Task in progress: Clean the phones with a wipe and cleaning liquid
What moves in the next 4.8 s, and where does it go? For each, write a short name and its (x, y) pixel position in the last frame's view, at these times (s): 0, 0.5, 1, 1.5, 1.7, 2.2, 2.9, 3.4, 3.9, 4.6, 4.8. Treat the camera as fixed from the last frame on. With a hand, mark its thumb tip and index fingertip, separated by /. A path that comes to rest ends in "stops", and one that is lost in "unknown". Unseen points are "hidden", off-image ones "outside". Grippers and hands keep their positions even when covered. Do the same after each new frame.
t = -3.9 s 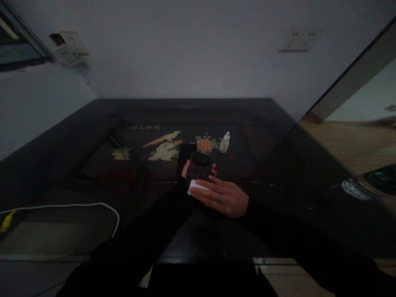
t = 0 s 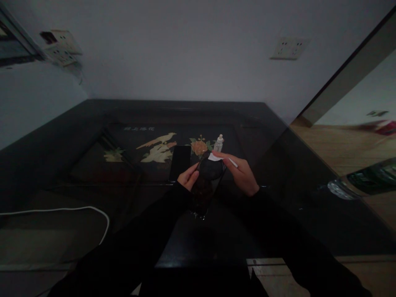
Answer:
dark cased phone with charm strap: (206, 184) (212, 185) (203, 177) (208, 187) (209, 188) (200, 176) (202, 171) (206, 164) (203, 158) (199, 149) (199, 149)
folded white wipe: (218, 158) (219, 158) (221, 162) (211, 157) (212, 161) (215, 173) (238, 166) (230, 170) (225, 172) (231, 169) (228, 170)
left hand: (199, 170)/(202, 160) (203, 174)/(206, 170) (195, 167)/(198, 162) (204, 175)/(209, 169) (205, 176)/(210, 172) (192, 164)/(194, 162) (200, 162)/(195, 154) (199, 163)/(193, 147) (206, 156)/(201, 142) (187, 158)/(180, 156) (183, 166)/(168, 157)
right hand: (224, 159)/(213, 153) (221, 156)/(212, 158) (221, 170)/(222, 153) (214, 157)/(204, 156) (214, 158)/(204, 162) (218, 175)/(213, 162) (239, 164)/(238, 162) (231, 169)/(228, 165) (226, 171)/(221, 167) (232, 166)/(227, 163) (227, 170)/(223, 166)

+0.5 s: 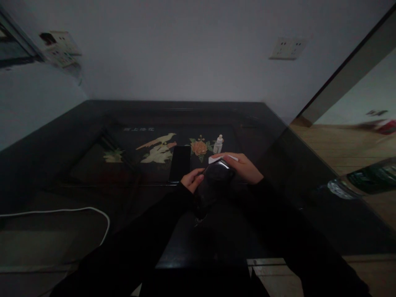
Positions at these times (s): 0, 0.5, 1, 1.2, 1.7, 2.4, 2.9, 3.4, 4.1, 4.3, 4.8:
dark cased phone with charm strap: (212, 186) (203, 178) (207, 188) (208, 188) (199, 177) (202, 172) (206, 165) (204, 159) (198, 149) stops
folded white wipe: (219, 158) (221, 162) (211, 157) (212, 161) (215, 174) (238, 166) (230, 170) (224, 172) (231, 169) (228, 170) (202, 176)
left hand: (203, 174)/(206, 170) (195, 167)/(197, 163) (204, 175)/(209, 169) (205, 176)/(210, 172) (192, 165)/(194, 163) (200, 162)/(195, 154) (199, 164)/(193, 147) (206, 157)/(201, 142) (186, 158)/(179, 156) (183, 166)/(167, 158) (178, 160)/(172, 154)
right hand: (221, 157)/(211, 158) (221, 170)/(221, 153) (213, 158)/(204, 157) (213, 158)/(204, 163) (218, 176)/(213, 163) (239, 164)/(238, 162) (231, 169)/(228, 165) (225, 171)/(221, 167) (232, 166)/(227, 163) (227, 170)/(223, 166) (203, 176)/(196, 174)

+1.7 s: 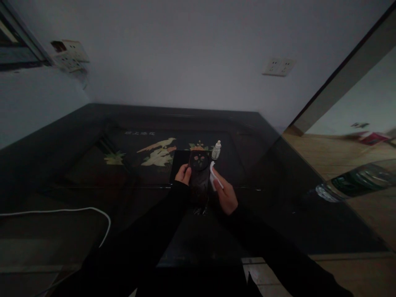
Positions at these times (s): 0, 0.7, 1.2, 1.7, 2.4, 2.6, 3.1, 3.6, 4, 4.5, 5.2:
dark cased phone with charm strap: (200, 177) (202, 174) (206, 168) (204, 162) (198, 152) stops
plain black smartphone: (179, 164) (179, 164) (179, 164) (179, 164) (179, 164) (186, 166) (181, 165) (192, 167) (192, 165) (193, 172) (194, 174)
folded white wipe: (213, 176) (235, 170) (227, 174) (222, 175) (228, 172) (225, 173) (201, 178) (227, 160) (199, 166) (187, 187) (200, 166)
left hand: (192, 167)/(193, 166) (199, 166)/(194, 158) (198, 167)/(192, 151) (205, 160)/(200, 147) (186, 162)/(179, 160) (182, 170)/(167, 161) (178, 163)/(172, 157) (186, 172)/(192, 164) (185, 169)/(195, 164) (181, 168)/(193, 168) (185, 169)/(195, 166)
right hand: (216, 177)/(211, 166) (235, 168)/(235, 166) (228, 172)/(225, 168) (223, 173)/(219, 171) (229, 170)/(225, 167) (225, 173)/(220, 169) (202, 178)/(195, 176) (225, 159)/(221, 151) (206, 181)/(194, 169) (195, 210)/(187, 185) (197, 201)/(193, 173)

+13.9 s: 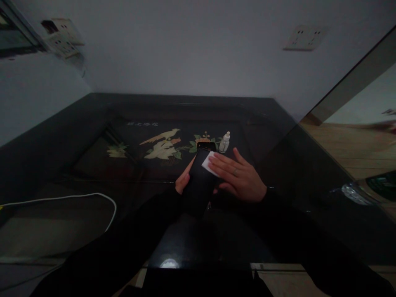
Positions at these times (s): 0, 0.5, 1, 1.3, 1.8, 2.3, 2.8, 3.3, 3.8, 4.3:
plain black smartphone: (200, 181) (203, 181) (201, 184) (201, 180) (199, 181) (193, 173) (194, 174) (194, 174) (198, 174) (203, 180)
folded white wipe: (210, 163) (201, 169) (207, 158) (188, 191) (201, 179) (189, 198) (191, 197) (189, 199) (184, 196) (216, 160)
left hand: (191, 173)/(198, 162) (187, 167)/(197, 158) (185, 162)/(202, 157) (181, 160)/(197, 158) (189, 166)/(199, 160) (180, 164)/(203, 166) unknown
right hand: (216, 190)/(206, 168) (205, 195)/(197, 172) (204, 185)/(202, 156) (192, 239)/(183, 197) (207, 222)/(200, 185) (204, 238)/(190, 199) (201, 224)/(190, 201) (205, 217)/(188, 212) (200, 213)/(181, 202) (227, 176)/(211, 162)

